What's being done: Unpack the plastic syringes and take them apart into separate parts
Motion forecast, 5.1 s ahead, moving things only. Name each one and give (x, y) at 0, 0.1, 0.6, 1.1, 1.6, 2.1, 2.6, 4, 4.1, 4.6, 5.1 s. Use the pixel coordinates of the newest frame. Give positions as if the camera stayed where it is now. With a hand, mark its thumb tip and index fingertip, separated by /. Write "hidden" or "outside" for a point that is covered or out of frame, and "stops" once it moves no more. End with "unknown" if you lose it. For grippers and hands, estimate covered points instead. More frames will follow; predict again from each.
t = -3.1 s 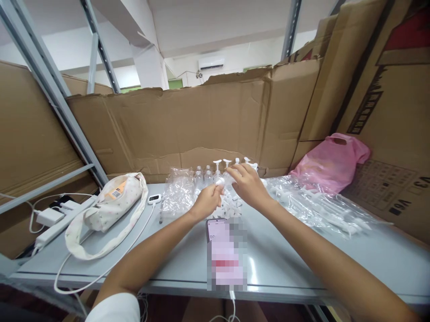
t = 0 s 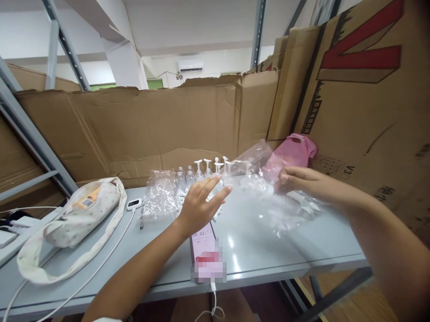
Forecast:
clear plastic bag: hidden (274, 208) (263, 218) (264, 229) (264, 234) (241, 219) (229, 204) (223, 162) (217, 163) (198, 157) (171, 134)
clear syringe barrel: hidden (279, 216) (259, 215) (257, 225) (257, 231) (234, 225) (213, 204) (158, 197) (158, 201) (156, 214) (160, 216)
white syringe plunger: hidden (250, 201) (235, 206) (231, 222) (230, 230) (210, 219) (193, 193) (121, 203) (120, 208) (120, 219) (118, 226)
bunch of small white nozzles: hidden (282, 238) (269, 236) (276, 247) (281, 254) (254, 233) (235, 225) (206, 206) stops
left hand: (218, 198)/(227, 189) (216, 197)/(232, 192) (188, 190)/(190, 184) (199, 202)/(204, 201) (202, 215)/(208, 215) (208, 229)/(218, 217) (195, 195)/(199, 191) (101, 206)/(103, 207) (101, 211)/(103, 211) (101, 222)/(106, 222) (91, 231)/(97, 230)

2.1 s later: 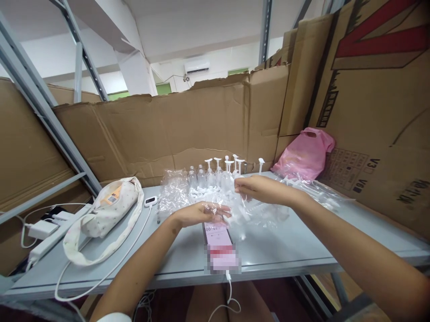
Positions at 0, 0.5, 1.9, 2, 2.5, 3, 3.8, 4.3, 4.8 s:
clear plastic bag: (254, 213) (241, 200) (234, 159) (228, 160) (209, 156) (184, 134) (172, 183) (176, 187) (176, 187)
clear syringe barrel: (247, 217) (226, 199) (174, 193) (174, 196) (173, 207) (177, 210) (172, 199) (203, 176) (215, 181)
white syringe plunger: (223, 212) (206, 188) (143, 198) (142, 202) (143, 212) (141, 217) (140, 203) (219, 140) (249, 163)
bunch of small white nozzles: (267, 226) (248, 220) (219, 202) (219, 202) (219, 202) (219, 202) hidden hidden hidden
left hand: (222, 221)/(231, 211) (208, 191)/(211, 187) (127, 200)/(128, 201) (127, 204)/(129, 205) (128, 213)/(132, 214) (120, 220)/(124, 220) (123, 202)/(127, 204) (207, 189)/(200, 175) (205, 175)/(211, 193)
right hand: (236, 189)/(243, 196) (249, 173)/(252, 163) (243, 147)/(242, 148) (235, 145)/(234, 145) (213, 139)/(208, 137) (188, 110)/(185, 106) (164, 189)/(157, 181) (206, 162)/(206, 163) (226, 180)/(227, 171)

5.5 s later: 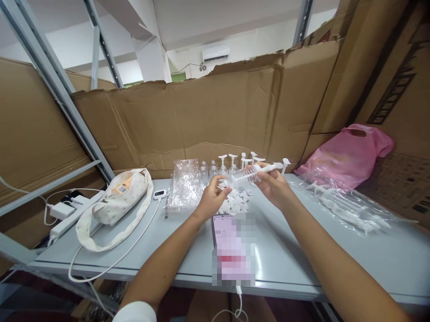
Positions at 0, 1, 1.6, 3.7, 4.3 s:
clear syringe barrel: (241, 177) (248, 180) (251, 171) hidden hidden
white syringe plunger: (271, 168) (268, 171) (308, 165) (276, 166) (276, 166)
syringe packed in clear bag: (346, 207) (346, 207) (346, 207) hidden (312, 210)
left hand: (230, 186)/(227, 184) (247, 198)/(241, 178) (251, 175)/(248, 166) (272, 198)/(267, 194) (250, 199)/(254, 202)
right hand: (258, 173)/(257, 167) (263, 166)/(257, 171) (311, 154)/(304, 155) unknown

